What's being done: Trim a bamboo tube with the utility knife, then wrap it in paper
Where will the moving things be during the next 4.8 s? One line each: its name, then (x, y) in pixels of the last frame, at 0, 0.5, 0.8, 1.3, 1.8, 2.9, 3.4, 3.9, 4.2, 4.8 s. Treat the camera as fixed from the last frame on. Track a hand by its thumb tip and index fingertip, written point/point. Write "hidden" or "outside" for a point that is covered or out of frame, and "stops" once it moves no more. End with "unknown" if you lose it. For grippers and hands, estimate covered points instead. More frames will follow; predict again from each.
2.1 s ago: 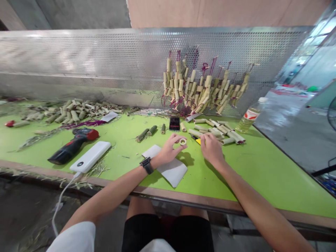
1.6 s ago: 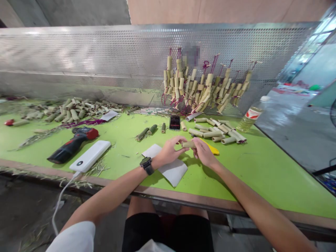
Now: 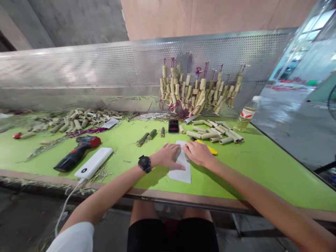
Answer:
short bamboo tube: (186, 150) (184, 152) (186, 157) (183, 161) (183, 162) (190, 156) (189, 152) (187, 160) stops
right hand: (181, 146)/(185, 148) (185, 145)/(184, 150) (187, 143)/(184, 146) (181, 151)/(183, 159) (181, 153)/(186, 160) (190, 149)/(192, 156) (189, 147)/(191, 150) (185, 151)/(189, 157) (187, 151)/(193, 161) (186, 151)/(191, 159)

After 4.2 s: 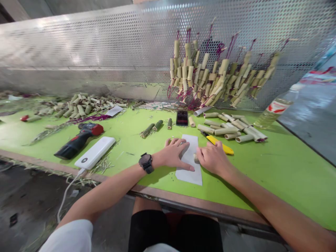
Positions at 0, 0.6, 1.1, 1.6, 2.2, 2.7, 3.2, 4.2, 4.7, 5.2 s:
short bamboo tube: (197, 157) (197, 156) (198, 150) (199, 146) (196, 153) (200, 148) (200, 148) (197, 149) (197, 160) (196, 156)
right hand: (197, 148)/(202, 158) (196, 147)/(200, 156) (194, 145)/(203, 154) (196, 142)/(206, 150) (194, 146)/(200, 153) (197, 143)/(204, 152) (198, 144)/(205, 153) (197, 146)/(204, 155) (194, 151)/(203, 161) (194, 148)/(202, 159)

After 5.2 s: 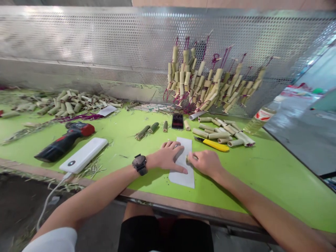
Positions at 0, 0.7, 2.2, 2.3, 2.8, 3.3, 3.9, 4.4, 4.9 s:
short bamboo tube: (190, 158) (190, 161) (188, 159) (193, 151) (191, 152) (187, 160) (192, 149) (187, 159) (193, 150)
right hand: (189, 151)/(196, 162) (189, 152)/(197, 164) (186, 151)/(194, 162) (191, 146)/(198, 156) (190, 146)/(197, 156) (186, 151)/(193, 161) (190, 146)/(197, 154) (185, 152)/(194, 160) (189, 148)/(196, 157)

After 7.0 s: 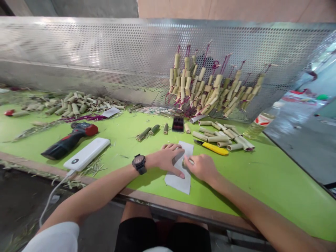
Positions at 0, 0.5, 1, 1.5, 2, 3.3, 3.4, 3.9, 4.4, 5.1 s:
short bamboo tube: (187, 162) (188, 160) (192, 154) (191, 157) (186, 163) (187, 161) (188, 159) (189, 158) (196, 154) (193, 157)
right hand: (185, 155)/(192, 167) (186, 154)/(193, 164) (190, 150)/(197, 161) (188, 152)/(195, 163) (184, 156)/(192, 166) (185, 156)/(192, 165) (186, 155)/(192, 164) (186, 154)/(194, 162) (188, 153)/(193, 152) (191, 157)/(191, 156)

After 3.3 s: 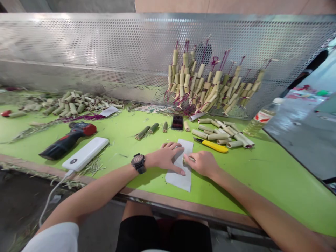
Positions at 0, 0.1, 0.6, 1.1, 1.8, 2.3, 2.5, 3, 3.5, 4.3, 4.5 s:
short bamboo tube: (187, 160) (188, 157) (189, 156) (195, 153) (193, 155) (193, 153) (192, 152) (190, 152) (189, 155) (186, 160) (185, 156)
right hand: (185, 155)/(192, 163) (185, 153)/(192, 162) (186, 152)/(194, 161) (188, 152)/(193, 151) (191, 155)/(191, 154) (189, 151)/(191, 150) (187, 152)/(191, 150) (190, 146)/(192, 152) (192, 146)/(192, 153) (186, 151)/(186, 157) (186, 150)/(186, 154)

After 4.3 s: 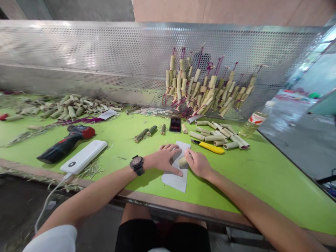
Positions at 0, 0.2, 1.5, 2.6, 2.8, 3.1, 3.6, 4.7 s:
short bamboo tube: (184, 162) (183, 158) (187, 155) (187, 158) (187, 159) (187, 160) (186, 163) (187, 157)
right hand: (184, 152)/(184, 158) (184, 151)/(184, 156) (188, 148)/(188, 153) (186, 151)/(187, 157) (185, 154)/(187, 159) (185, 152)/(186, 158) (182, 161)/(181, 158) (184, 154)/(184, 156)

